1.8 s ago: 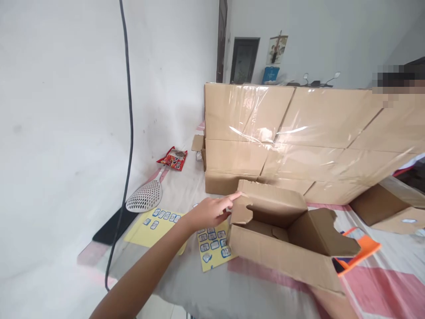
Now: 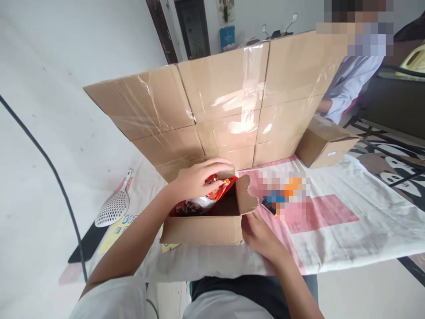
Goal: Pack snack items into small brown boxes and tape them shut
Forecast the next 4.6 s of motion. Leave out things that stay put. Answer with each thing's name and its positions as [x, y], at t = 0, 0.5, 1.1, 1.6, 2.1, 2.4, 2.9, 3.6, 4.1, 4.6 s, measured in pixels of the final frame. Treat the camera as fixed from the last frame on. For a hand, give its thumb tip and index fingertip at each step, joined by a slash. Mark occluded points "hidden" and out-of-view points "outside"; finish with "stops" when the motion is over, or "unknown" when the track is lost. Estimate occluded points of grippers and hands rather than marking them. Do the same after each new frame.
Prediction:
small brown cardboard box: [209, 211] [204, 203] [198, 206] [199, 205] [208, 198] [208, 193] [211, 199] [213, 200] [209, 201] [211, 191]
red snack packet: [206, 195] [208, 179] [212, 198] [204, 190] [204, 190] [204, 190] hidden hidden hidden hidden
left hand: [218, 177]/[233, 169] [189, 180]/[191, 181] [206, 196]/[211, 196] [172, 236]/[176, 196] [181, 212]/[178, 189] [180, 195]/[172, 181] [179, 197]/[179, 178] [181, 204]/[189, 194] [176, 211]/[180, 202] [238, 255]/[241, 256]
right hand: [239, 228]/[234, 201] [239, 228]/[237, 200] [239, 229]/[239, 201] [232, 228]/[230, 195] [227, 209]/[229, 195] [228, 216]/[228, 183] [231, 210]/[227, 184] [231, 203]/[229, 191] [309, 186]/[313, 182] [293, 199]/[293, 207]

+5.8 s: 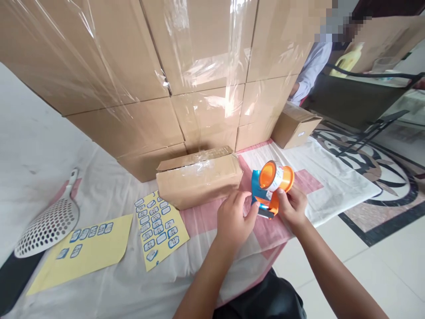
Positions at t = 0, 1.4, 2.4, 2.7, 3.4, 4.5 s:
orange and blue tape dispenser: [271, 188] [274, 183] [253, 183] stops
strip of clear tape: hidden hidden [250, 216] [239, 211] [225, 209] [200, 174]
left hand: [256, 202]/[254, 195] [263, 210]/[268, 223] [254, 217]/[259, 230] [243, 213]/[247, 226] [228, 211]/[219, 191] [213, 211]/[209, 192]
right hand: [278, 188]/[278, 196] [286, 176]/[281, 185] [254, 214]/[251, 216] [243, 208]/[243, 213] [229, 207]/[228, 209] [197, 158]/[199, 159]

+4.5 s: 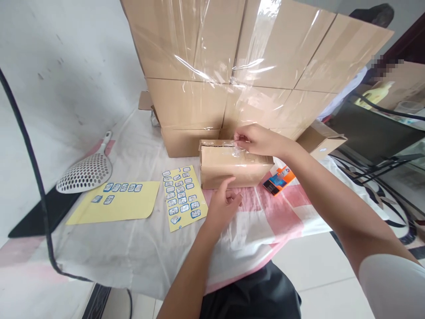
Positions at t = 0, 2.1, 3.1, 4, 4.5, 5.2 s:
yellow sheet full of labels: [183, 196] [181, 194] [196, 243] [197, 245] [192, 241] [175, 200]
small blue-edged label sticker: hidden hidden hidden hidden [182, 241] [216, 222]
left hand: [239, 195]/[236, 179] [215, 211]/[209, 195] [192, 288]/[205, 263] [199, 231]/[203, 228] [177, 244]/[179, 247] [212, 226]/[210, 215]
right hand: [238, 145]/[240, 146] [310, 191]/[316, 190] [212, 229]/[200, 233] [206, 232]/[196, 234] [204, 219]/[195, 224] [225, 222]/[216, 227]

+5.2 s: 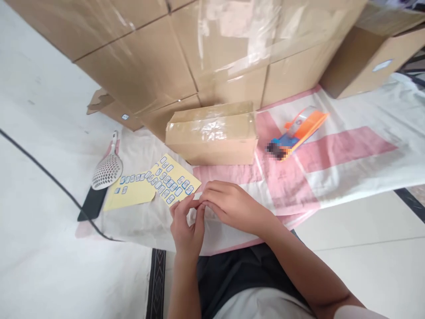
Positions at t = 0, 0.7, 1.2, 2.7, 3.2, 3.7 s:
small brown cardboard box: [212, 135] [214, 132] [206, 132] [267, 141] outside [377, 42]
small blue-edged label sticker: [201, 201] [253, 138] [248, 137] hidden hidden hidden
left hand: [200, 205]/[193, 195] [203, 152]/[200, 136] [198, 153]/[194, 141] unknown
right hand: [208, 201]/[199, 207] [260, 136]/[252, 125] [251, 139]/[248, 130] [273, 246]/[411, 154] outside [342, 94]/[354, 85]

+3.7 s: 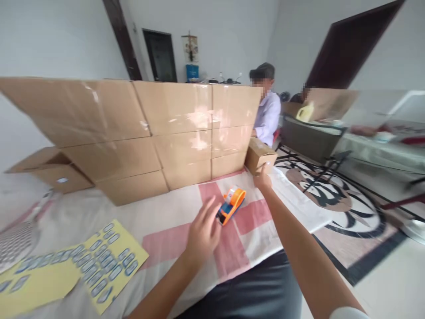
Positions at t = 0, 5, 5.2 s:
white and green tube: hidden [116, 176] [182, 191]
left hand: [214, 220]/[221, 203] [73, 156]/[78, 162] [170, 175]/[165, 184]
right hand: [254, 177]/[258, 172] [252, 185]/[251, 185] [251, 186]/[251, 185]

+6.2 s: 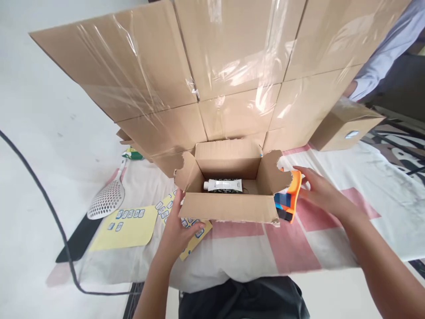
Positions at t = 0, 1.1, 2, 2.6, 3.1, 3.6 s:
left hand: [202, 217]/[180, 186] [204, 180]/[208, 167] [225, 192]/[221, 173] [232, 195]/[228, 183] [228, 194]/[229, 177] [287, 224]/[280, 204]

